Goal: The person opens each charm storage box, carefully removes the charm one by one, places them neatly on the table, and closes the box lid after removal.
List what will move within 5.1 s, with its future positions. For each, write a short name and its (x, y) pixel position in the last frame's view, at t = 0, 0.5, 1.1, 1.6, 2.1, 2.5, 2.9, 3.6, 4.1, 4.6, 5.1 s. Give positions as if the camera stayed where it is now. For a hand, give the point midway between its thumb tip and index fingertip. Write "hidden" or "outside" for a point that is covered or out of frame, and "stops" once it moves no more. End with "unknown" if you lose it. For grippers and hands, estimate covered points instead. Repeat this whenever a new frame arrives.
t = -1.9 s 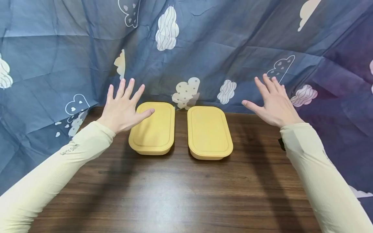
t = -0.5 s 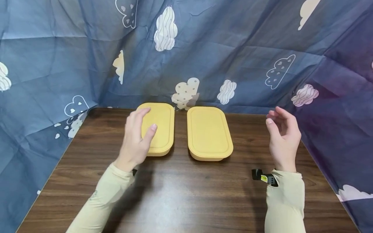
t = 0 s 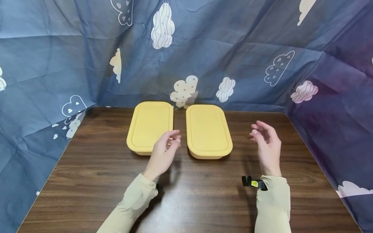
yellow plastic box lid: (208, 129) (208, 129) (208, 129) (208, 128) (208, 128) (208, 128) (208, 128) (209, 125) (210, 122) stops
left hand: (185, 135) (195, 147) (196, 143) (196, 142) (198, 143) (198, 143) (198, 142) (197, 140) (197, 138) stops
right hand: (261, 126) (244, 135) (237, 141) (234, 142) (234, 142) (234, 142) (234, 142) (234, 140) (235, 138) stops

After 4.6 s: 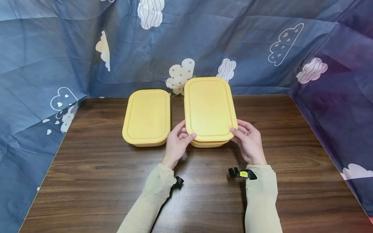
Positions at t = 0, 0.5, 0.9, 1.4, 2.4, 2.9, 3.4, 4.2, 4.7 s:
yellow plastic box lid: (210, 108) (210, 108) (217, 108) (230, 109) (250, 112) (255, 114) (255, 119) (252, 123) (252, 123)
right hand: (238, 124) (238, 125) (245, 124) (259, 126) (279, 128) (284, 130) (285, 133) (282, 134) (281, 134)

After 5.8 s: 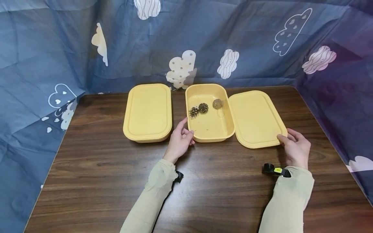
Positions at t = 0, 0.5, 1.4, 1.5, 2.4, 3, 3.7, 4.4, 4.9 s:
yellow plastic box lid: (256, 118) (255, 120) (253, 120) (253, 120) (253, 120) (252, 121) (242, 122) stops
left hand: (196, 124) (197, 124) (196, 125) (197, 124) (196, 125) (196, 125) (136, 120) (131, 126) (133, 126)
right hand: (288, 132) (286, 134) (282, 135) (282, 135) (283, 137) (283, 136) (249, 109) (175, 126) (172, 127)

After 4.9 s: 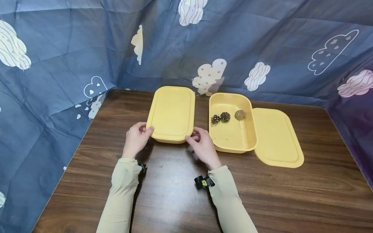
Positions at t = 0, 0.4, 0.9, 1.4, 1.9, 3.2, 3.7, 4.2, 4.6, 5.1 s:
yellow plastic box lid: (171, 113) (171, 112) (171, 111) (171, 110) (172, 106) (149, 92) (137, 89) (122, 89) (119, 98) (128, 97)
left hand: (156, 126) (156, 125) (156, 122) (156, 120) (157, 120) (134, 112) (120, 114) (110, 114) (116, 116) (128, 117)

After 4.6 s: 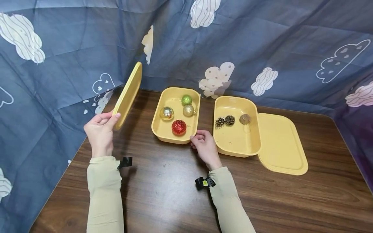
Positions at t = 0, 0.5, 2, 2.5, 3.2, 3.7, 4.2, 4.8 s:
yellow plastic box lid: (128, 96) (136, 96) (136, 111) (137, 113) stops
left hand: (124, 113) (135, 115) (152, 129) (154, 134) (153, 136) (154, 134) (155, 121) (176, 122)

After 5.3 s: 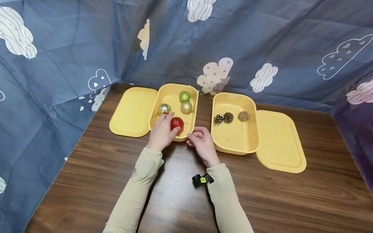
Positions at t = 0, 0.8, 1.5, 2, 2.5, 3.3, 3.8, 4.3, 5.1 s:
red glitter ball ornament: (177, 124) (177, 125) (175, 122) (172, 119) (173, 114) (177, 117) (176, 122) (160, 136) (157, 151)
left hand: (182, 120) (184, 123) (181, 119) (179, 117) (179, 114) (184, 117) (181, 122) (164, 137) (161, 152)

